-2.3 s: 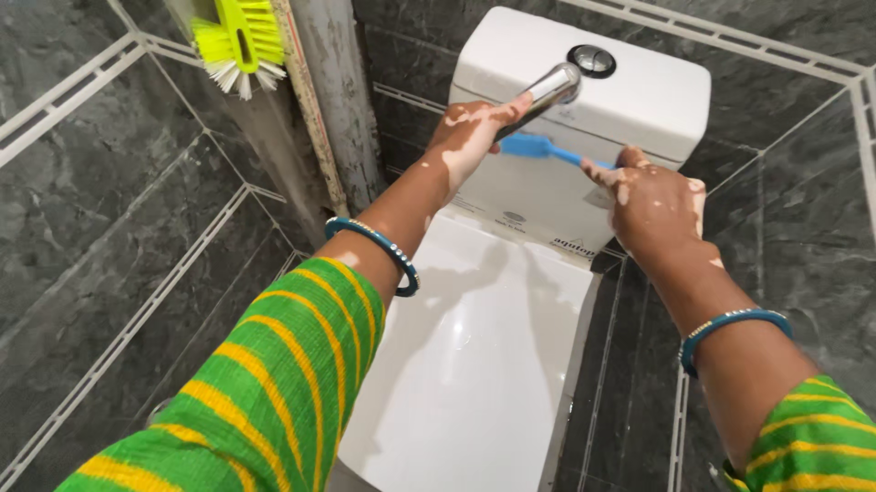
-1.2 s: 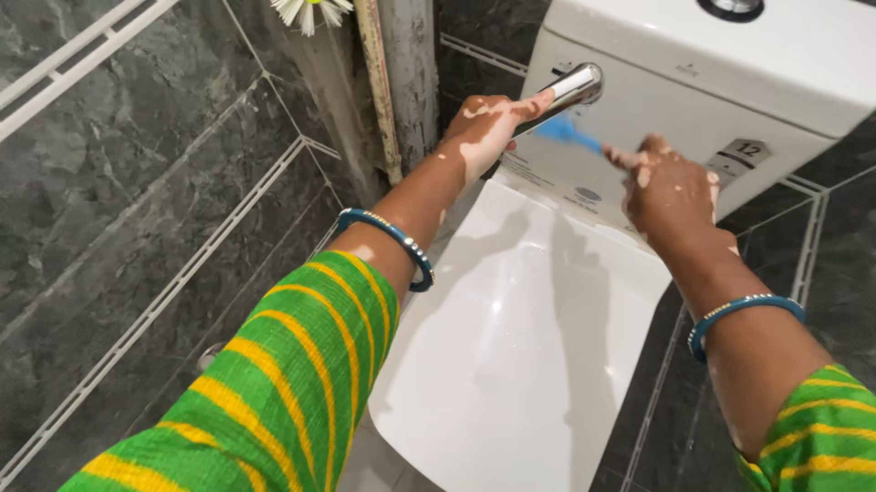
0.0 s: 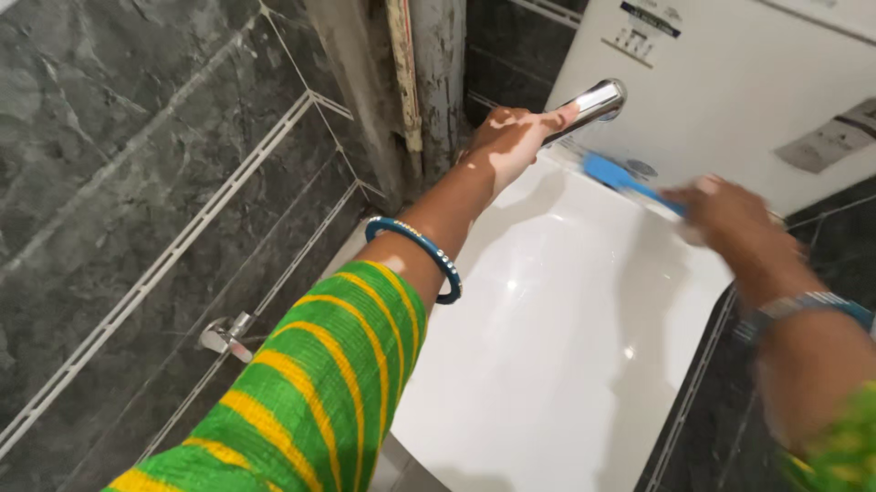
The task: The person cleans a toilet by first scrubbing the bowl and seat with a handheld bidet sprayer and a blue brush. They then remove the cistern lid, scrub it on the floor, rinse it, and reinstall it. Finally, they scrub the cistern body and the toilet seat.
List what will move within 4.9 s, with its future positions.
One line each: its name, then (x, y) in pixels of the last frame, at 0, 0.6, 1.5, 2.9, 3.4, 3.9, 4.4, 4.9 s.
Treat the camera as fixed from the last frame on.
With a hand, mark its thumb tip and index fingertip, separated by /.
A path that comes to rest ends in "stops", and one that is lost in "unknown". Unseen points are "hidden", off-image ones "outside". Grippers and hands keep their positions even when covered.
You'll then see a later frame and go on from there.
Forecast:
chrome handheld bidet sprayer: (583, 109) (628, 115) (837, 66) (773, 196) (791, 196) (650, 184) (558, 174) (565, 171)
blue scrub brush: (643, 190) (664, 169) (857, 155) (823, 335) (791, 293) (686, 241) (532, 164) (626, 223)
left hand: (575, 108)/(550, 145) (618, 112)/(582, 156) (812, 54)/(772, 110) (785, 188)/(712, 214) (788, 190)/(718, 209) (654, 176)/(599, 197) (553, 167)/(522, 185) (563, 166)/(532, 191)
right hand: (698, 230)/(671, 194) (736, 222)/(707, 197) outside (866, 361)/(862, 335) (829, 332)/(826, 299) (727, 275)/(713, 243) (585, 214)/(579, 192) (633, 271)/(641, 238)

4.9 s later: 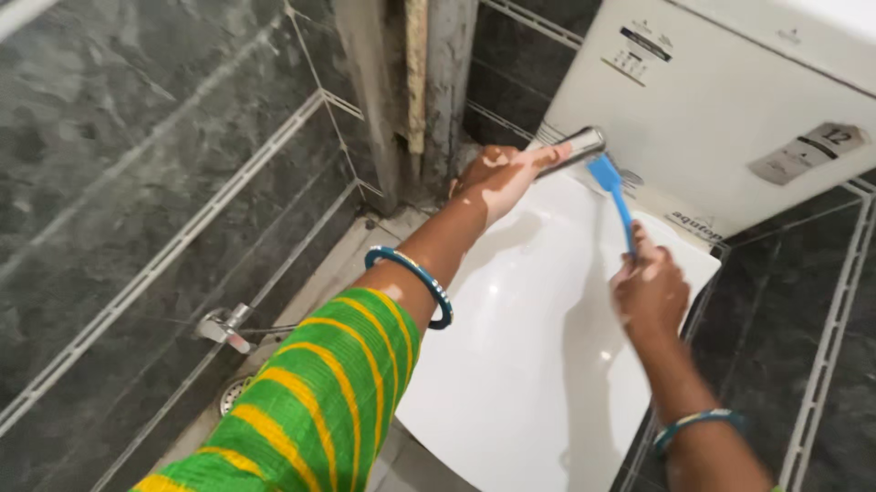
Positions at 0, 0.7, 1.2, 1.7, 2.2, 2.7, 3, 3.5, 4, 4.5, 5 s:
chrome handheld bidet sprayer: (568, 152) (563, 196) (627, 207) (566, 231) (564, 286) (548, 321) (528, 342) (516, 382) (496, 479) outside outside
blue scrub brush: (621, 208) (599, 267) (583, 268) (669, 325) (595, 330) (505, 348) (598, 392) (494, 383) outside outside (549, 450)
left hand: (568, 145)/(532, 172) (559, 193)/(525, 222) (621, 208)/(577, 230) (561, 233)/(523, 259) (560, 286)/(520, 304) (540, 326)/(503, 344) (524, 347)/(487, 362) (499, 391)/(467, 396) (478, 490)/(443, 485) outside outside
right hand: (627, 255)/(635, 223) (606, 334)/(612, 292) (588, 301)/(587, 288) (648, 359)/(647, 363) (593, 396)/(597, 368) (508, 397)/(511, 388) (586, 449)/(590, 433) (483, 467)/(506, 415) outside outside outside/(514, 489)

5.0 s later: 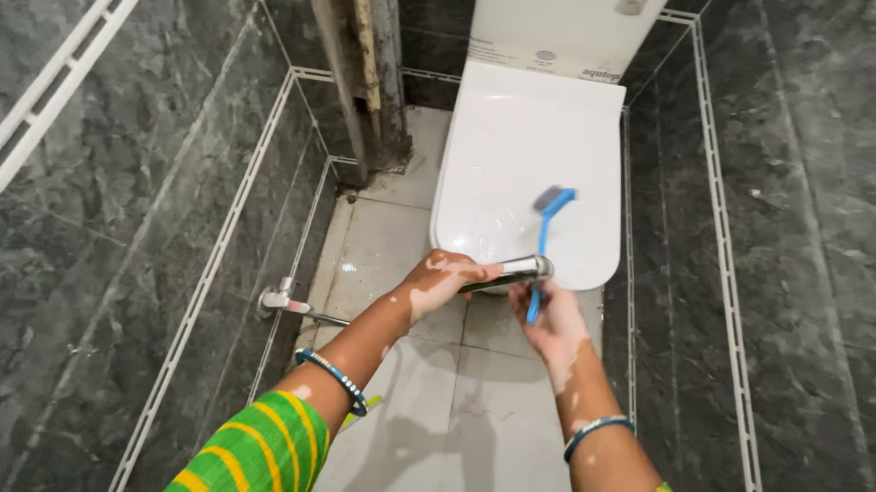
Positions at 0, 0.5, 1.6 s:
chrome handheld bidet sprayer: (509, 272) (451, 270) (443, 314)
blue scrub brush: (543, 238) (514, 225) (476, 327)
left hand: (497, 270)/(478, 293) (436, 264)/(430, 287) (437, 324)/(422, 334)
right hand: (540, 275)/(531, 274) (503, 234)/(493, 250) (484, 357)/(488, 333)

